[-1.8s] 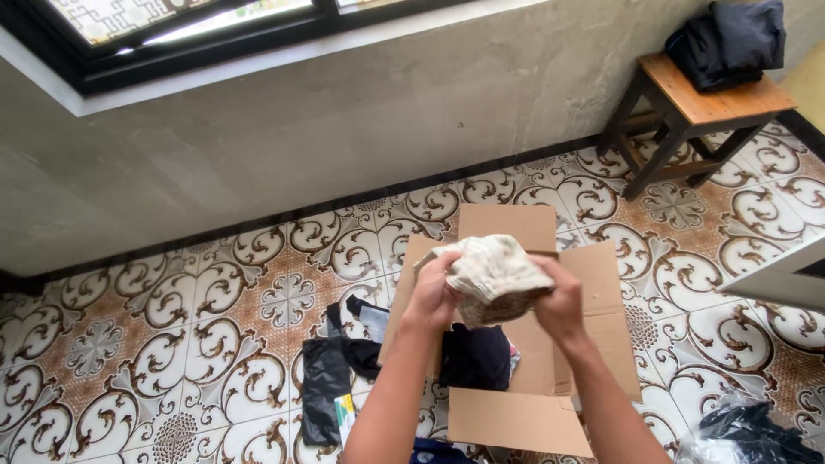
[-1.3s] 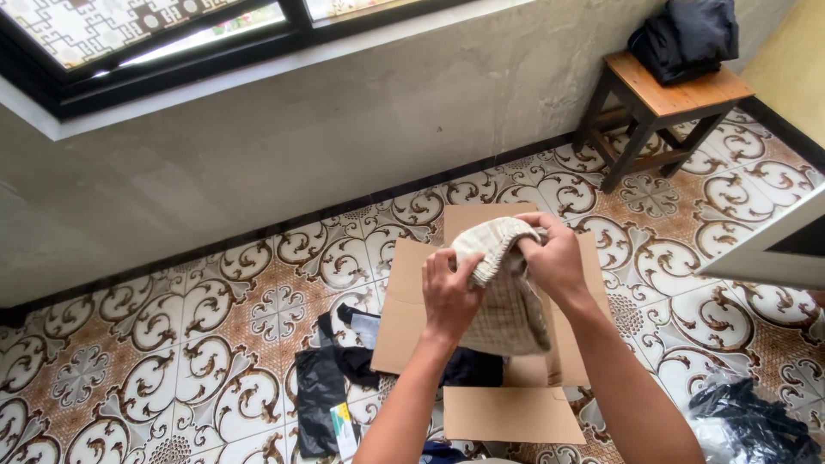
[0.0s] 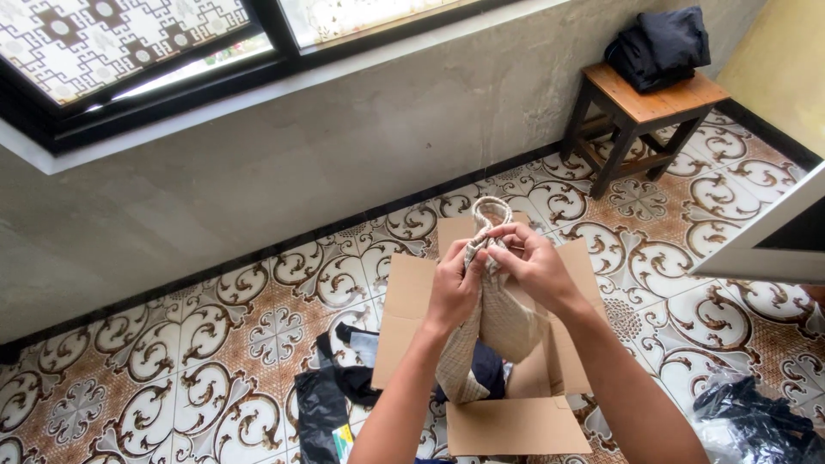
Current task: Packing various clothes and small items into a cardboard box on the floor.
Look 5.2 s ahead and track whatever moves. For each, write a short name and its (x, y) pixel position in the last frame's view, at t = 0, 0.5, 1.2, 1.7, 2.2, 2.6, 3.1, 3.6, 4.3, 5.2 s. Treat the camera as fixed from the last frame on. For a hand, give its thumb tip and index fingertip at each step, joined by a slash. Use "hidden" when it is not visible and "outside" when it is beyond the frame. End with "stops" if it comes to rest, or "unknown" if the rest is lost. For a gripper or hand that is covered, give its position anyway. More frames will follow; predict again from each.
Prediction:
beige plaid shorts: (492, 303) (494, 314) (491, 260) (508, 241) (486, 315) (500, 305) (497, 262) (495, 279) (485, 273) (429, 309)
left hand: (482, 253)/(488, 248) (513, 290)/(510, 266) (442, 218)/(451, 204) (456, 238)/(466, 234) (453, 267)/(461, 255) (459, 285)/(454, 265) (437, 253)/(432, 249) (461, 290)/(451, 262) (443, 264)/(455, 257) (419, 298)/(393, 257)
right hand: (494, 251)/(488, 236) (500, 270)/(498, 260) (553, 196)/(556, 195) (552, 203)/(533, 193) (537, 243)/(517, 252) (534, 275)/(531, 270) (548, 234)/(544, 223) (532, 194)/(542, 193) (560, 252)/(512, 248) (474, 290)/(461, 290)

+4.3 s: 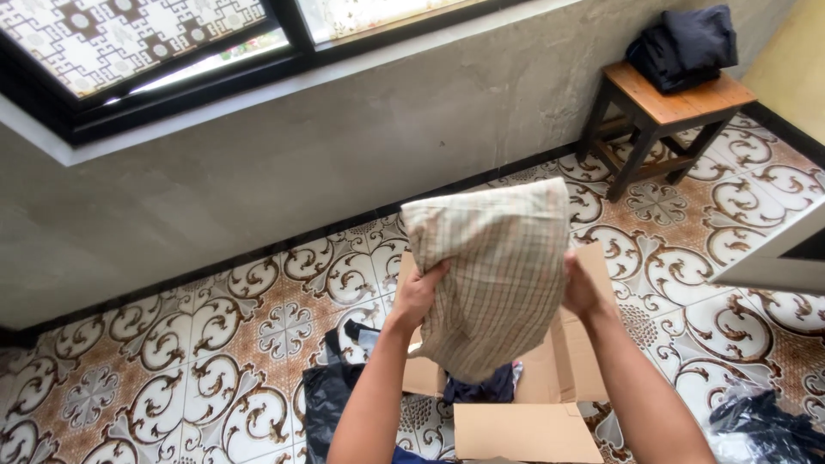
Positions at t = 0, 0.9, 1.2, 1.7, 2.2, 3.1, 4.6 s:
beige plaid shorts: (491, 273) (434, 308) (426, 308) (422, 304) (436, 308) (506, 329) (495, 359)
left hand: (449, 263)/(461, 256) (424, 297)/(398, 254) (405, 287)/(383, 247) (391, 287)/(367, 256) (404, 293)/(347, 264) (471, 332)/(469, 318) (503, 378)/(489, 345)
right hand: (570, 254)/(519, 248) (480, 289)/(467, 288) (469, 281)/(445, 285) (486, 287)/(460, 247) (468, 300)/(464, 259) (553, 319)/(542, 303) (492, 368)/(492, 346)

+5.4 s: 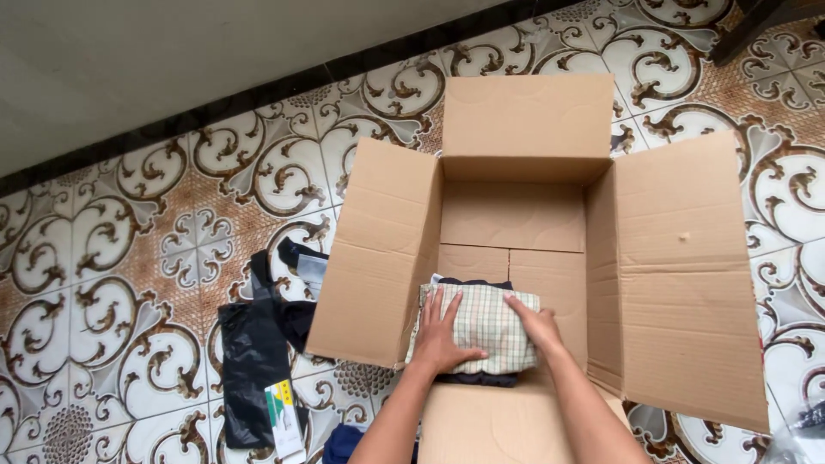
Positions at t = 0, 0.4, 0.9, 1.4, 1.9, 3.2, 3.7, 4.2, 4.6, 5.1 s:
beige plaid shorts: (477, 327) (474, 322) (500, 299) (531, 200) (534, 187) (543, 216) stops
dark folded clothes: (474, 284) (476, 279) (511, 247) (555, 222) (503, 297) stops
left hand: (486, 360)/(458, 291) (486, 357)/(455, 287) (522, 335)/(489, 262) (524, 238)/(508, 200) (521, 236)/(511, 191) (440, 324)/(408, 292) (411, 463)/(369, 409) (380, 452)/(360, 431) (331, 425)/(320, 404) (117, 450)/(100, 420)
right hand: (509, 296)/(541, 308) (489, 317)/(493, 314) (525, 300)/(522, 290) (543, 197)/(545, 194) (515, 206)/(519, 180) (454, 325)/(448, 281) (405, 442)/(404, 405) (402, 450)/(399, 424) (359, 420)/(352, 393) (240, 413)/(241, 398)

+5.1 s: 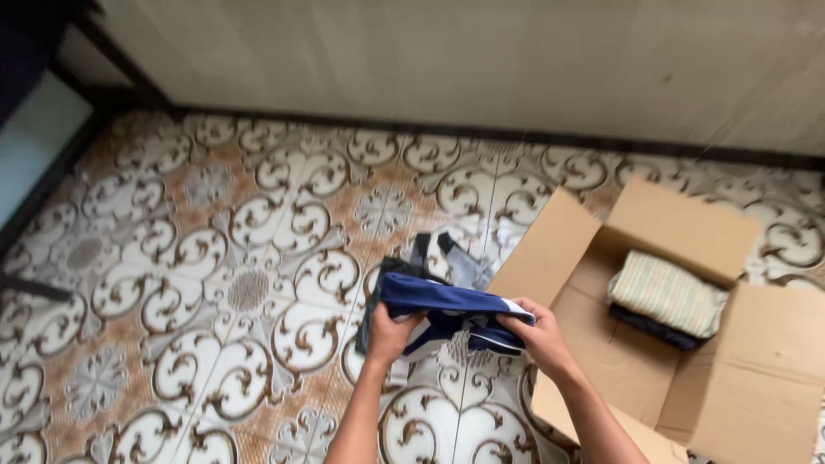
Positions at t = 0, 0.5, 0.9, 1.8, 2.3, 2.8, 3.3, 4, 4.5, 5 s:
navy and white sports jersey: (451, 311) (543, 293) (539, 282) (517, 190) (525, 260) (528, 269) (507, 264) (540, 226) (531, 205) (609, 181)
left hand: (424, 309)/(410, 293) (544, 249)/(504, 169) (460, 90)/(453, 93) (324, 59)/(329, 111) (515, 136)/(506, 140) (481, 159)/(498, 148) (427, 164)/(419, 174) (467, 203)/(449, 198) (475, 188)/(461, 175) (513, 183)/(517, 173)
right hand: (500, 317)/(496, 312) (529, 190)/(509, 155) (598, 227)/(590, 186) (653, 53)/(626, 76) (502, 136)/(477, 172) (497, 178)/(535, 33) (480, 153)/(473, 148) (516, 82)/(506, 85) (541, 52)/(533, 45) (608, 29)/(625, 9)

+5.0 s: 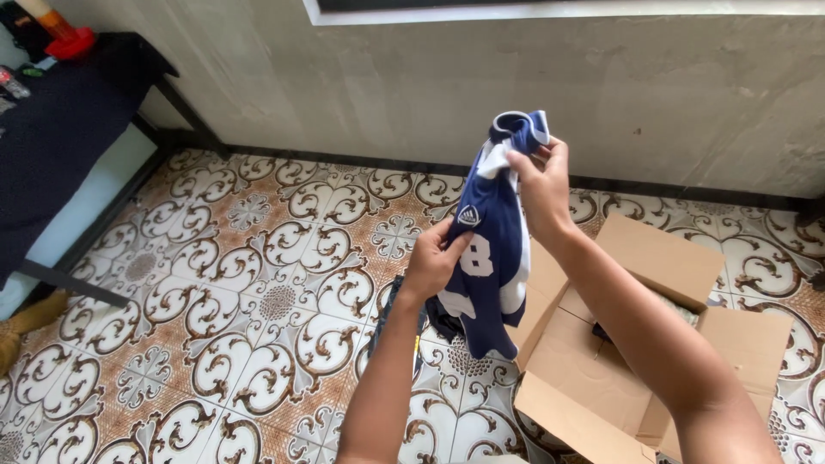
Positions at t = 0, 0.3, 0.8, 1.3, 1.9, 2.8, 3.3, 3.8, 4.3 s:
navy and white sports jersey: (492, 238) (486, 281) (496, 279) (571, 263) (575, 358) (559, 375) (564, 380) (570, 373) (562, 372)
left hand: (470, 235)/(474, 229) (488, 222)/(493, 214) (495, 218)/(482, 203) (566, 262)/(559, 245) (562, 392)/(561, 372) (541, 390)/(559, 380) (552, 373)/(550, 369) (556, 363)/(555, 347) (559, 371)/(542, 353)
right hand: (518, 152)/(534, 138) (505, 236)/(489, 213) (504, 263)/(499, 244) (584, 254)/(580, 230) (583, 399)/(579, 386) (594, 423)/(570, 385) (585, 398)/(578, 394) (562, 377)/(570, 355) (558, 384)/(565, 363)

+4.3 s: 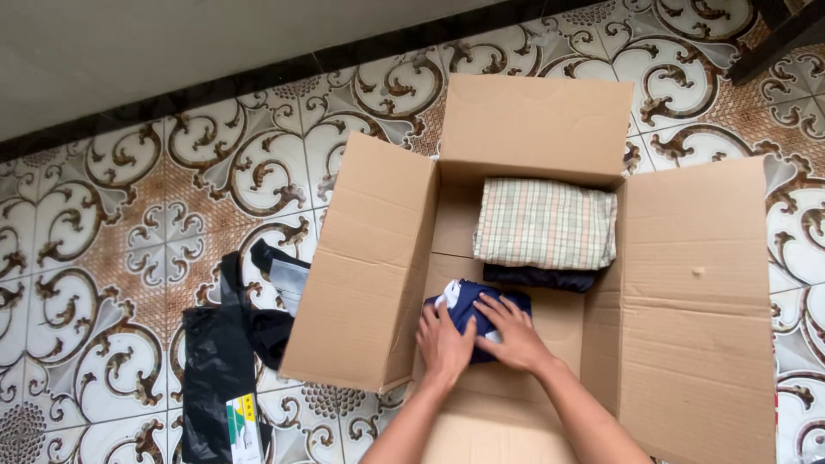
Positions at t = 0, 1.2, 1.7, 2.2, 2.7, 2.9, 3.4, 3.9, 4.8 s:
navy and white sports jersey: (477, 320) (429, 196) (436, 204) (440, 196) (439, 199) (441, 196) (437, 199) (438, 198) (403, 205)
left hand: (473, 320)/(443, 300) (462, 187)/(462, 184) (454, 174)/(459, 173) (468, 193)/(458, 166) (473, 180)/(479, 165) (469, 200)/(470, 178) (460, 222)/(458, 185) (448, 244)/(455, 197) (387, 324)/(375, 295)
right hand: (476, 344)/(478, 302) (451, 240)/(462, 229) (474, 251)/(473, 232) (474, 244)/(472, 227) (474, 241)/(472, 225) (475, 240)/(473, 224) (482, 251)/(484, 214) (483, 255)/(490, 208) (417, 314)/(419, 269)

